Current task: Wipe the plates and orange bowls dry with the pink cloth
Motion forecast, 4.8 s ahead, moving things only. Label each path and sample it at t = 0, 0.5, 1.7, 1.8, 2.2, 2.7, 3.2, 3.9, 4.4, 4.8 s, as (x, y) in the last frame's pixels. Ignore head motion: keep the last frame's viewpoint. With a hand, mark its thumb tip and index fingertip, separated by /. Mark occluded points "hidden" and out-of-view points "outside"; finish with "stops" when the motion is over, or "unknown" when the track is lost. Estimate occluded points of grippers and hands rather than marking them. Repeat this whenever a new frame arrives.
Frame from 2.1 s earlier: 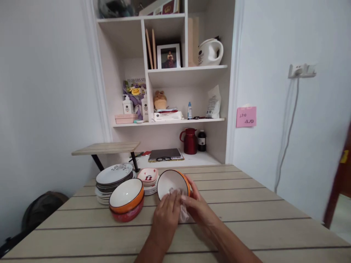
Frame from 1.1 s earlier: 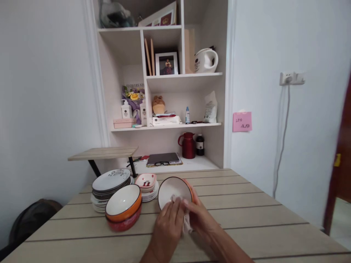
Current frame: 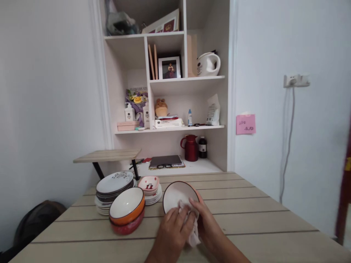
orange bowl with white inside: (181, 199) (184, 203) (181, 224) (180, 225) (180, 223) (182, 218) (183, 204) (182, 207) (187, 210) (181, 208)
pale pink cloth: (191, 223) (194, 228) (192, 238) (191, 239) (186, 229) (184, 222) (191, 227) (191, 223) (193, 230) (191, 228)
left hand: (185, 225)/(193, 214) (186, 227)/(193, 215) (194, 231)/(195, 228) (193, 230)/(194, 227) (186, 224)/(189, 224) (173, 225)/(182, 212) (179, 253)/(195, 216) (187, 227)/(194, 220) (194, 235)/(200, 225) (188, 229)/(193, 221)
right hand: (190, 199)/(186, 189) (196, 200)/(187, 186) (189, 202)/(182, 193) (187, 205)/(182, 192) (186, 218)/(187, 193) (188, 213)/(187, 194) (193, 208)/(193, 189) (192, 204)/(190, 186) (193, 200)/(188, 188) (189, 208)/(188, 186)

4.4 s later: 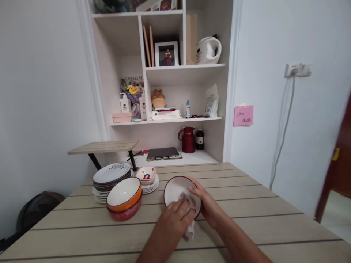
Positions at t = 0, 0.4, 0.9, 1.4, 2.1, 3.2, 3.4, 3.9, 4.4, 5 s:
orange bowl with white inside: (183, 197) (177, 196) (183, 201) (180, 199) (189, 206) (185, 203) (178, 197) (178, 197) (183, 203) (175, 195)
pale pink cloth: (189, 215) (187, 214) (190, 218) (187, 213) (194, 222) (189, 217) (185, 211) (190, 216) stops
left hand: (189, 219)/(195, 210) (184, 215)/(189, 207) (192, 221)/(194, 213) (186, 217)/(189, 208) (194, 228)/(197, 218) (190, 220)/(194, 211) (184, 214)/(189, 205) (186, 217)/(192, 205) (191, 221)/(193, 212) (186, 215)/(190, 202)
right hand: (189, 188)/(184, 177) (185, 195)/(184, 175) (189, 188)/(184, 179) (188, 193)/(188, 174) (193, 190)/(185, 181) (193, 194)/(184, 179) (187, 196)/(185, 176) (185, 193)/(180, 181) (191, 194)/(185, 178) (184, 192)/(181, 179)

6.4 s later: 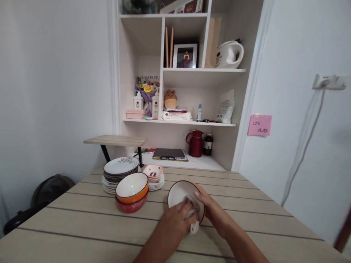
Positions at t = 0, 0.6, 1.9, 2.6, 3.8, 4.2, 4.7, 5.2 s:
orange bowl with white inside: (186, 202) (183, 198) (179, 195) (194, 212) (196, 210) (174, 190) (185, 198) (185, 198)
pale pink cloth: (192, 215) (188, 208) (186, 205) (198, 223) (199, 219) (179, 199) (196, 209) (190, 208)
left hand: (195, 222)/(199, 215) (187, 212)/(190, 208) (183, 211)/(187, 203) (199, 232)/(200, 225) (198, 228)/(200, 220) (180, 208)/(184, 196) (194, 218)/(198, 210) (190, 215)/(192, 210)
right hand: (196, 193)/(189, 183) (198, 190)/(189, 181) (193, 194)/(188, 180) (200, 197)/(191, 186) (204, 195)/(194, 183) (189, 200)/(188, 177) (195, 192)/(189, 182) (195, 197)/(193, 177)

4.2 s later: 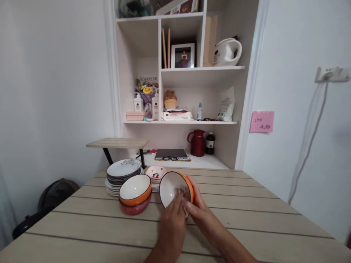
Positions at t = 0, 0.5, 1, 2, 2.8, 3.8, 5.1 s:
orange bowl with white inside: (177, 191) (189, 199) (188, 198) (190, 203) (208, 187) (192, 198) (181, 192)
pale pink cloth: (183, 200) (200, 210) (194, 208) (194, 216) (198, 227) (195, 237) (201, 196)
left hand: (183, 208)/(187, 197) (198, 219)/(202, 210) (194, 216)/(196, 210) (194, 224)/(195, 211) (201, 244)/(203, 227) (188, 215)/(194, 214) (181, 200)/(183, 197)
right hand: (192, 201)/(190, 177) (199, 192)/(192, 182) (198, 197)/(195, 177) (199, 200)/(196, 177) (217, 189)/(219, 173) (202, 185)/(199, 178) (200, 196)/(200, 191)

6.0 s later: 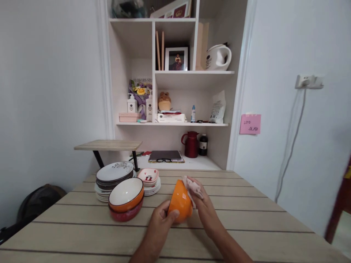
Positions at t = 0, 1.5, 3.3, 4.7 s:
orange bowl with white inside: (180, 202) hidden (183, 203) (193, 190)
pale pink cloth: (193, 190) (163, 227) (183, 203) (188, 196)
right hand: (192, 189)/(187, 179) (161, 228)/(158, 226) (180, 210)/(181, 189) (198, 189)/(200, 182)

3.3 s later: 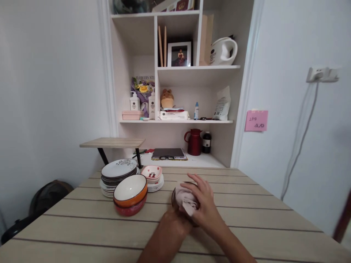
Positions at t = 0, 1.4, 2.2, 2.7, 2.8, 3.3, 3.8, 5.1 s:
orange bowl with white inside: (186, 200) (196, 188) (187, 195) (182, 195) (183, 195) (185, 197) (191, 204) (179, 191)
pale pink cloth: (186, 200) (191, 193) (191, 211) (189, 208) (190, 209) (188, 210) (190, 214) (185, 206)
left hand: (184, 213)/(183, 214) (179, 206)/(181, 196) (190, 218)/(199, 209) (189, 216)/(195, 207) (192, 218)/(198, 207) (189, 215)/(192, 208) (194, 221)/(198, 215) (187, 214)/(192, 205)
right hand: (183, 207)/(184, 187) (201, 187)/(203, 180) (195, 188)/(193, 178) (188, 196)/(190, 181) (191, 192)/(191, 180) (193, 196)/(193, 176) (197, 190)/(191, 180) (186, 198)/(190, 175)

